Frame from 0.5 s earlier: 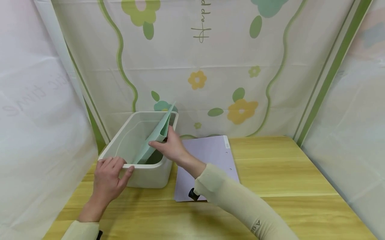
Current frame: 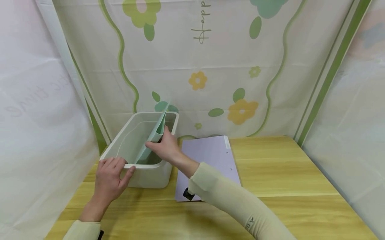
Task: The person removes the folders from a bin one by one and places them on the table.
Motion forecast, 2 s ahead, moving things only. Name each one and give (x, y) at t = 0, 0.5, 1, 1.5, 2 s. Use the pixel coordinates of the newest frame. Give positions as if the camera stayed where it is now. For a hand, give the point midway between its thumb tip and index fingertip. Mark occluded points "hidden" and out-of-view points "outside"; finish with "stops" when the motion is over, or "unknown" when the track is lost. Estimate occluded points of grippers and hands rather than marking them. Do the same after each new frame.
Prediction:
right hand: (150, 136) (150, 137) (153, 136) (153, 136) (161, 134)

